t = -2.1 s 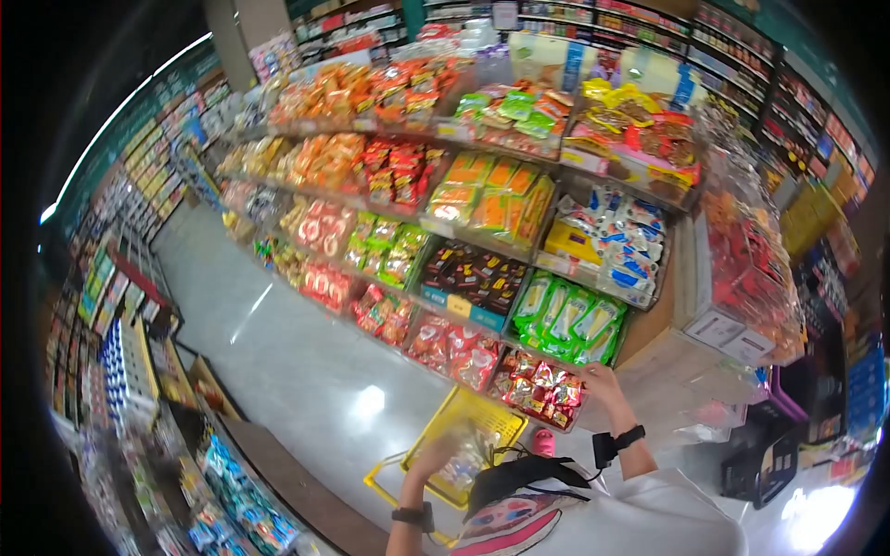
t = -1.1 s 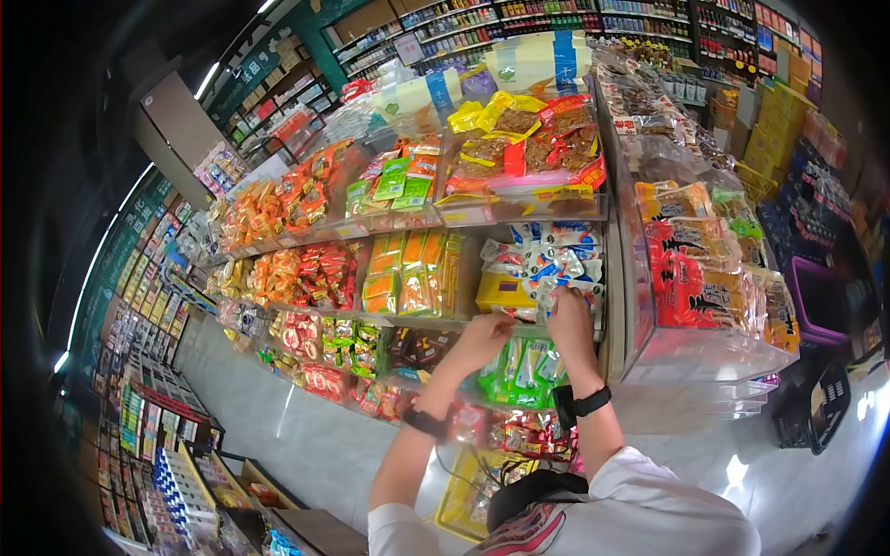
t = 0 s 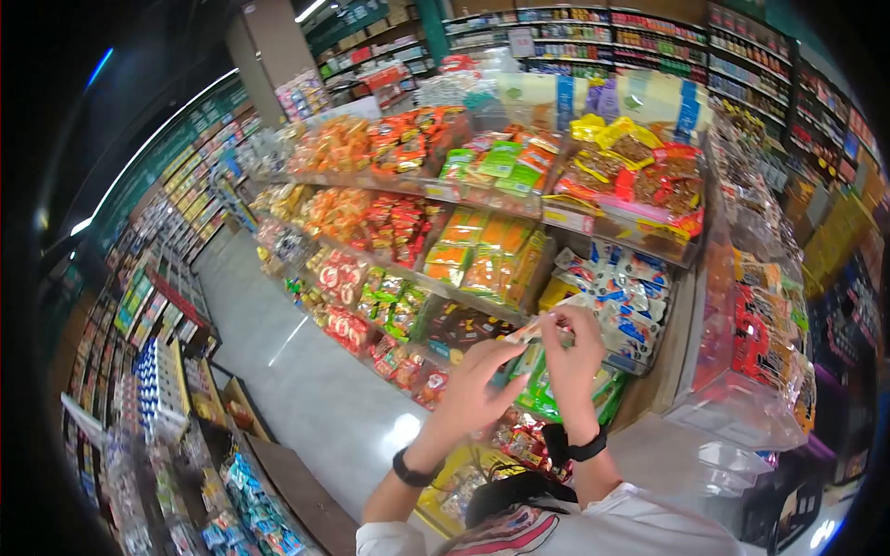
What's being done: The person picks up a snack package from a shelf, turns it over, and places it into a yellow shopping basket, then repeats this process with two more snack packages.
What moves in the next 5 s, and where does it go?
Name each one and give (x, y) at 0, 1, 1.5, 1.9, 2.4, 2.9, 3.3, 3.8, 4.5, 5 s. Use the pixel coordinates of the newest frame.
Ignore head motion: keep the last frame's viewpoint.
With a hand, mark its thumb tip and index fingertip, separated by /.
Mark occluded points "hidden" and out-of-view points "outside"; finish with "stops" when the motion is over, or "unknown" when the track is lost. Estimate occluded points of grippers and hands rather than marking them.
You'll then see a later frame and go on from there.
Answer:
blue and white snack packet: (540, 327) (319, 528) outside (328, 551) outside (372, 546) outside outside outside outside
left hand: (520, 375)/(522, 348) (347, 542)/(337, 529) outside/(337, 550) outside/(343, 546) outside (374, 555)/(372, 552) outside outside outside outside
right hand: (549, 320)/(557, 314) (341, 539)/(337, 536) outside outside outside (375, 543)/(375, 535) outside outside outside outside

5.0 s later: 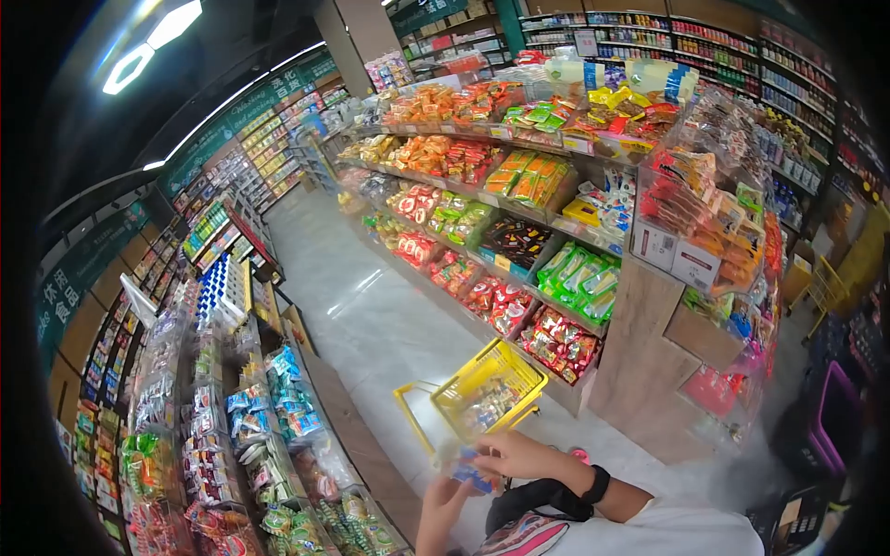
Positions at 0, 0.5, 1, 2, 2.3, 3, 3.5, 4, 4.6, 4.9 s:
blue and white snack packet: (467, 470) (430, 513) (415, 543) (435, 533) (433, 534) (421, 531) (415, 530) (437, 502) (420, 391) (437, 370)
left hand: (470, 481)/(470, 470) (434, 523)/(433, 510) (420, 553)/(419, 541) (440, 544)/(441, 540) (439, 545)/(440, 538) (428, 544)/(428, 536) (422, 542)/(427, 544) (435, 517)/(438, 519) (417, 403)/(421, 409) (440, 384)/(442, 386)
right hand: (477, 463)/(478, 460) (437, 512)/(443, 504) (426, 536)/(433, 521) (450, 535)/(444, 525) (446, 535)/(442, 528) (429, 530)/(430, 526) (426, 533)/(427, 527) (448, 498)/(447, 491) (429, 383)/(425, 376) (439, 371)/(438, 363)

